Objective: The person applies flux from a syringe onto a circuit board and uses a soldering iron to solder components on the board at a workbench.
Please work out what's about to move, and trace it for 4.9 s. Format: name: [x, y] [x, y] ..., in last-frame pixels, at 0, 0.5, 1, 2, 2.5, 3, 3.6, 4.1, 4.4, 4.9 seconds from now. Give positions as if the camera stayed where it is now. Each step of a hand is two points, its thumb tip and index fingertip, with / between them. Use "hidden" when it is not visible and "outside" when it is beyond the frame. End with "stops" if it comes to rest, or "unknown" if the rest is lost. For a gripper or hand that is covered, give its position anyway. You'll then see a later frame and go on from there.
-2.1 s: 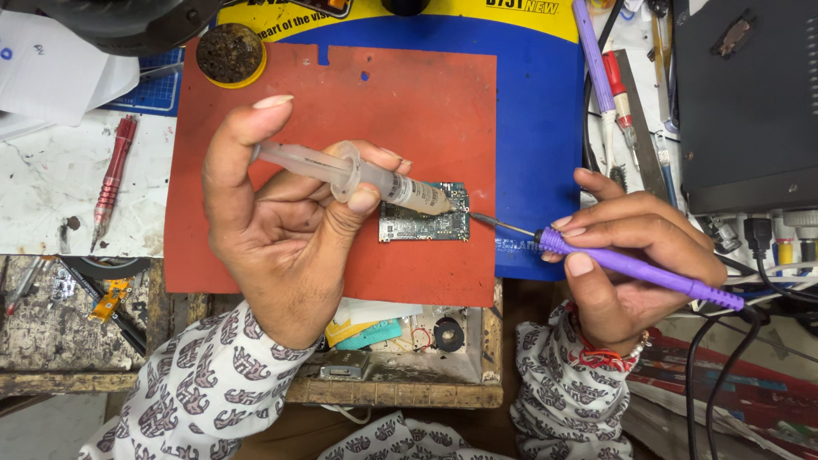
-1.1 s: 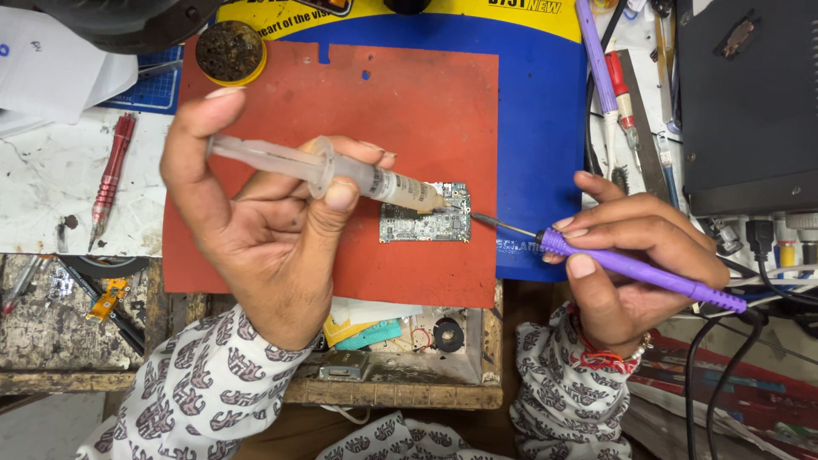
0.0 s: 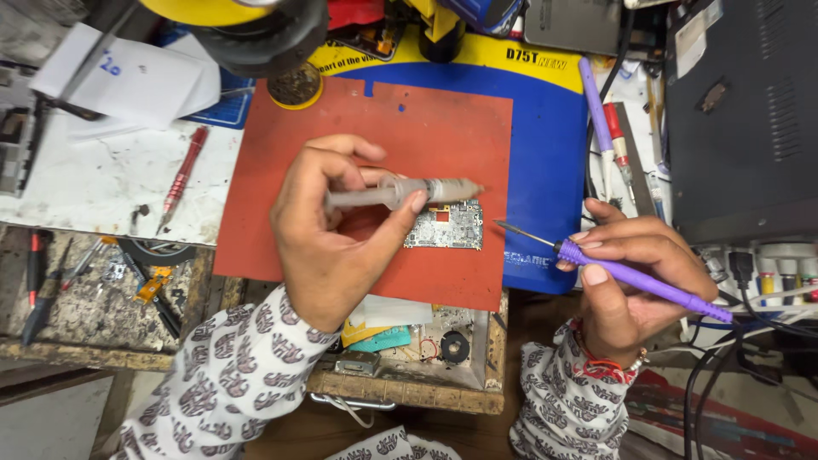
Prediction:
clear flux syringe: [403, 194] [358, 178] [407, 142] [376, 111] stops
purple soldering iron: [620, 271] [609, 281] [609, 289] [587, 293] [580, 271] [617, 260] [628, 265] [624, 284] [538, 294] [457, 305]
round yellow flux tin: [294, 86] [294, 86] [294, 86] [294, 86] [294, 86] [335, 93] [340, 154] [345, 210] [361, 215] [371, 223]
left hand: [413, 194]/[362, 178] [358, 122]/[322, 141] [406, 134]/[390, 109] [321, 153]/[237, 73] [289, 143]/[212, 74] [308, 161]/[273, 65] [328, 135]/[303, 70] [339, 254]/[317, 149] [360, 259]/[332, 161] [363, 256]/[324, 163]
right hand: [593, 254]/[593, 245] [584, 273]/[581, 262] [584, 280]/[588, 267] [562, 279]/[566, 269] [557, 267]/[566, 235] [601, 260]/[611, 230] [616, 259]/[617, 235] [603, 277]/[611, 258] [529, 296]/[530, 270] [452, 302]/[444, 282]

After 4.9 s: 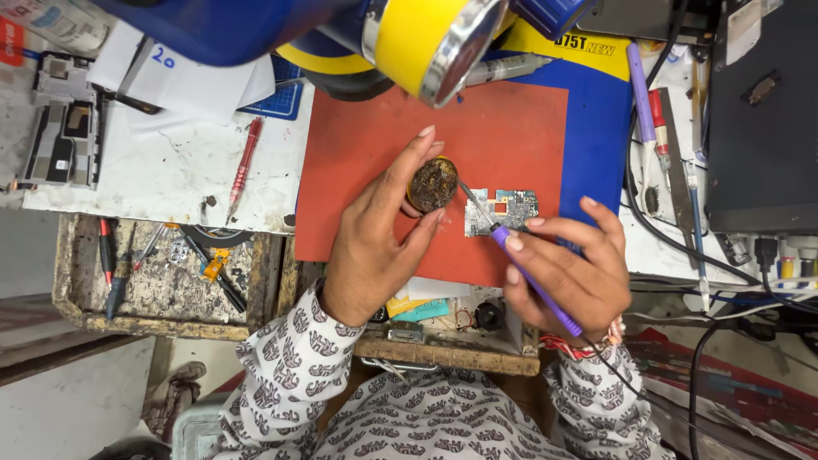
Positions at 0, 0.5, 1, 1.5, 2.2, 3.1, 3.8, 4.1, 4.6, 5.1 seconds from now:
purple soldering iron: [521, 259] [507, 261] [508, 263] [507, 264] hidden hidden [507, 264] stops
left hand: [440, 214]/[424, 129] [440, 219]/[430, 137] [439, 221]/[431, 140] [441, 222]/[434, 142] [441, 224]/[436, 146] [439, 225]/[441, 150] stops
right hand: [515, 257]/[512, 240] [504, 259]/[497, 243] stops

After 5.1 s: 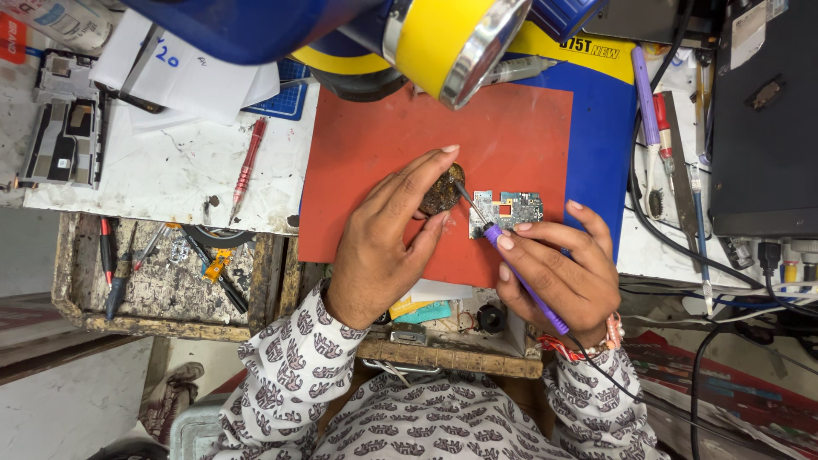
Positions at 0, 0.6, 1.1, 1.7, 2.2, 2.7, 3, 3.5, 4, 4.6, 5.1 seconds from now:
purple soldering iron: [513, 258] [513, 257] [511, 256] [525, 261] [684, 229] [677, 228] [685, 239] [691, 236] [617, 284] [569, 271] [582, 276]
round yellow flux tin: [441, 188] [439, 188] [439, 187] [439, 187] [431, 196] [425, 201] [424, 199] [395, 122] stops
small green circuit board: [506, 212] [506, 212] [506, 212] [506, 212] [506, 212] [506, 212] [506, 212] [506, 212] [503, 230] [497, 215] [484, 217]
left hand: [445, 219]/[449, 146] [446, 218]/[450, 145] [445, 216]/[450, 143] [446, 216]/[448, 143] [448, 225]/[441, 163] [441, 228]/[424, 176] [438, 222]/[418, 159] [477, 197]/[472, 122] [513, 262]/[550, 164] [484, 241]/[529, 163] [486, 266]/[519, 172]
right hand: [507, 256]/[503, 240] [509, 254]/[504, 238] [506, 254]/[503, 238] [522, 259]/[522, 242] [720, 240]/[685, 219] [702, 240]/[681, 209] [708, 255]/[692, 218] [706, 257]/[703, 222] [624, 296]/[642, 274] [570, 274]/[586, 262] [578, 280]/[593, 268]

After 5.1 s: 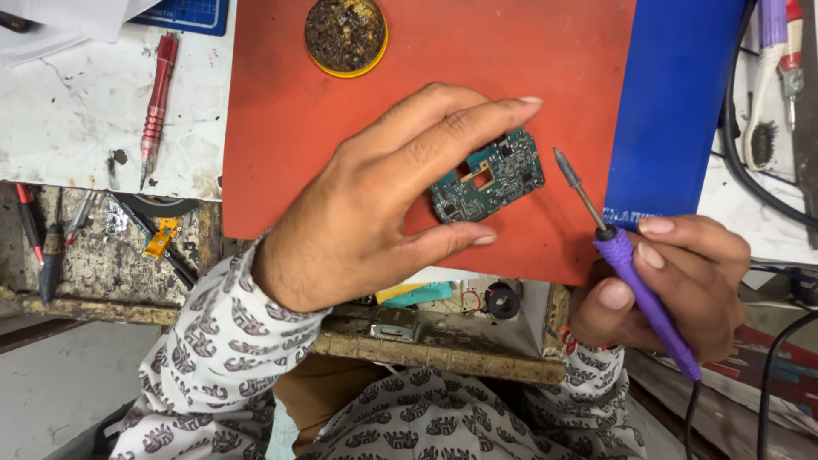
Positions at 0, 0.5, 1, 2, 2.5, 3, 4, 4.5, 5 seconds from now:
purple soldering iron: [625, 262] [636, 270] [605, 260] [605, 262] [606, 261] [601, 263] [606, 262] stops
left hand: [478, 249]/[526, 105] [462, 267]/[543, 90] [460, 253]/[514, 76] [470, 255]/[520, 81] [469, 258]/[520, 85] [471, 263]/[529, 80] [472, 258]/[534, 79] stops
right hand: [619, 268]/[643, 252] [627, 278]/[644, 254] [606, 265]/[608, 240] [602, 262]/[606, 241] [604, 261]/[605, 240] [599, 264]/[603, 240] [602, 258]/[604, 236] stops

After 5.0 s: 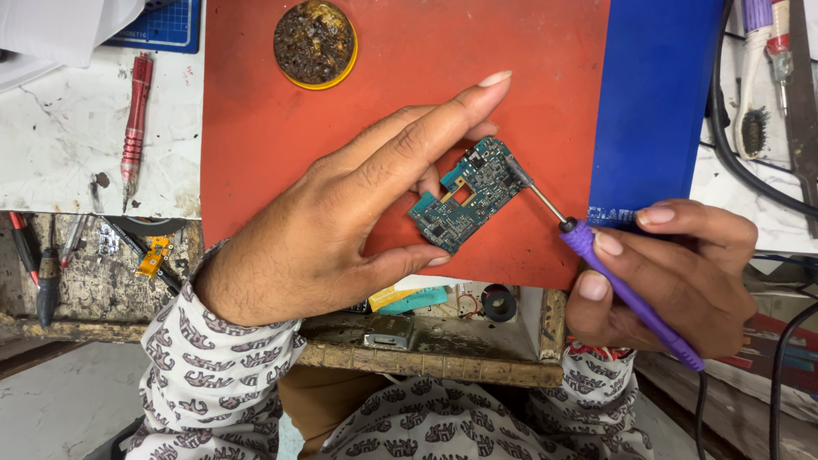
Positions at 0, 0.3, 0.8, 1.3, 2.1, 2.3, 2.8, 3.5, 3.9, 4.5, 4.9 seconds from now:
purple soldering iron: [602, 262] [602, 263] [602, 264] [598, 265] [595, 269] [595, 269] [592, 271] [594, 272] [597, 268] [591, 276] [591, 273]
right hand: [598, 261]/[603, 234] [599, 257]/[603, 234] [599, 259]/[602, 234] [595, 261]/[597, 235] [593, 259]/[592, 240] [593, 258]/[592, 239] [590, 262]/[591, 243] [591, 263]/[591, 242] [593, 258]/[595, 237] [586, 271]/[588, 249] [587, 267]/[587, 246]

